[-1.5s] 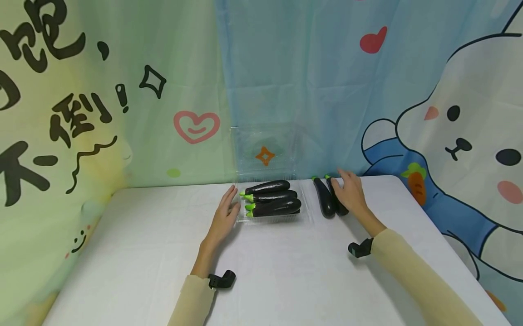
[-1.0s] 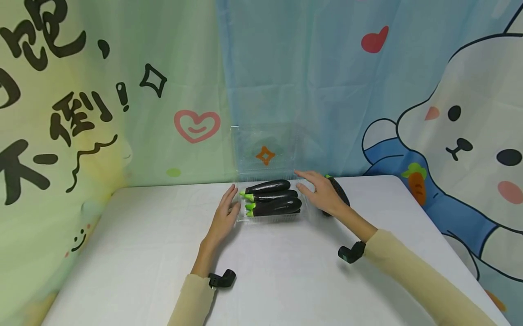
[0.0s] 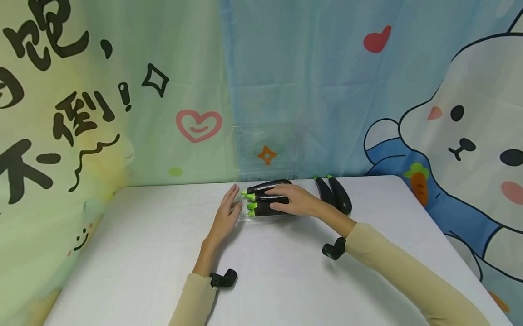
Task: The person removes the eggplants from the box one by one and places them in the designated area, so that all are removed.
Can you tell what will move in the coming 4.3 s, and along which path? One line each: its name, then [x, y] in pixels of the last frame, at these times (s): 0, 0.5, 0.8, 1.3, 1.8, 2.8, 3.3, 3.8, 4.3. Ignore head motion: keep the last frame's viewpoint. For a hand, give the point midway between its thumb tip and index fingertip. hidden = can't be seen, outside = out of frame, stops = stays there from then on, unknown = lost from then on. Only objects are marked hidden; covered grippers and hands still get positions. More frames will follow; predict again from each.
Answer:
dark purple eggplant: [272, 211] [273, 210] [273, 210] [274, 210] [274, 209] [298, 191] [303, 193] [305, 191] [306, 190]
right hand: [274, 198] [270, 201] [271, 203] [271, 204] [272, 207] [299, 190] [303, 191] stops

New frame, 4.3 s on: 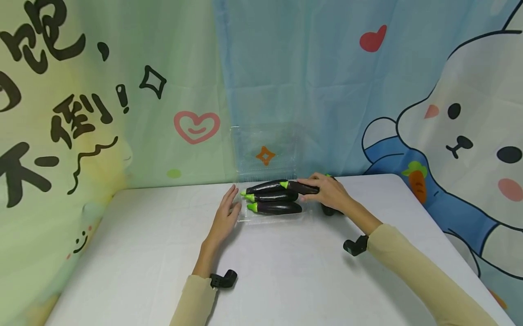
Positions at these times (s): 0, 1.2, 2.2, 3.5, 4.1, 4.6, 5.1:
dark purple eggplant: [305, 189] [315, 186] [327, 180] [361, 181] [363, 181] [361, 183] [358, 184]
right hand: [305, 189] [314, 181] [328, 176] [361, 176] [365, 178] [363, 179] [361, 179]

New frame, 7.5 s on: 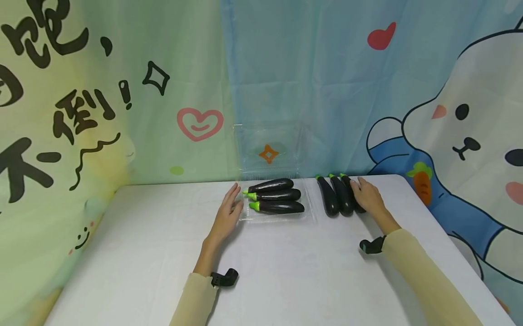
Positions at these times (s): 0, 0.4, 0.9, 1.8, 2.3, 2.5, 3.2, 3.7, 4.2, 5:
right hand: [359, 178] [346, 167] [307, 181] [286, 195] [282, 200] [277, 201] [274, 203] [275, 206] [274, 206] [280, 197]

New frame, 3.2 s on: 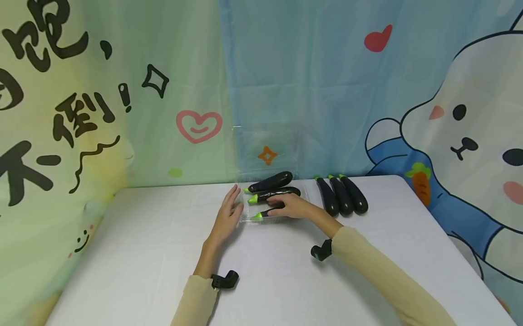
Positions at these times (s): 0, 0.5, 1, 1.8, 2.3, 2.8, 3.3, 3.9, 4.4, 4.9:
dark purple eggplant: [277, 211] [276, 210] [276, 210] [279, 200] [295, 210] [313, 220] [320, 221] [322, 222] [326, 229] [334, 227]
right hand: [274, 204] [275, 207] [274, 207] [280, 198] [295, 207] [313, 215] [320, 215] [323, 221] [327, 224] [334, 223]

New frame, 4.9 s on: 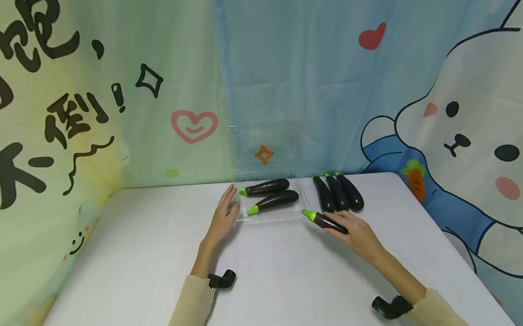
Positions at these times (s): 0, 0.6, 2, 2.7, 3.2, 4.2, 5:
dark purple eggplant: [330, 225] [330, 230] [341, 234] [345, 238] [345, 240] stops
right hand: [330, 221] [330, 226] [336, 223] [341, 225] [341, 229] [341, 230] [344, 227]

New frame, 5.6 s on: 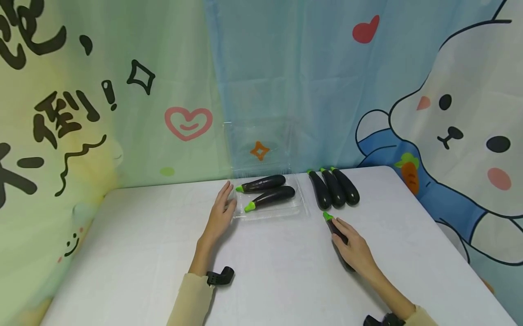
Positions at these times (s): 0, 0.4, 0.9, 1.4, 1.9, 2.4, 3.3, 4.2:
right hand: [337, 224] [339, 224] [337, 224] [337, 222] [335, 217] [318, 211] [283, 194] [269, 197]

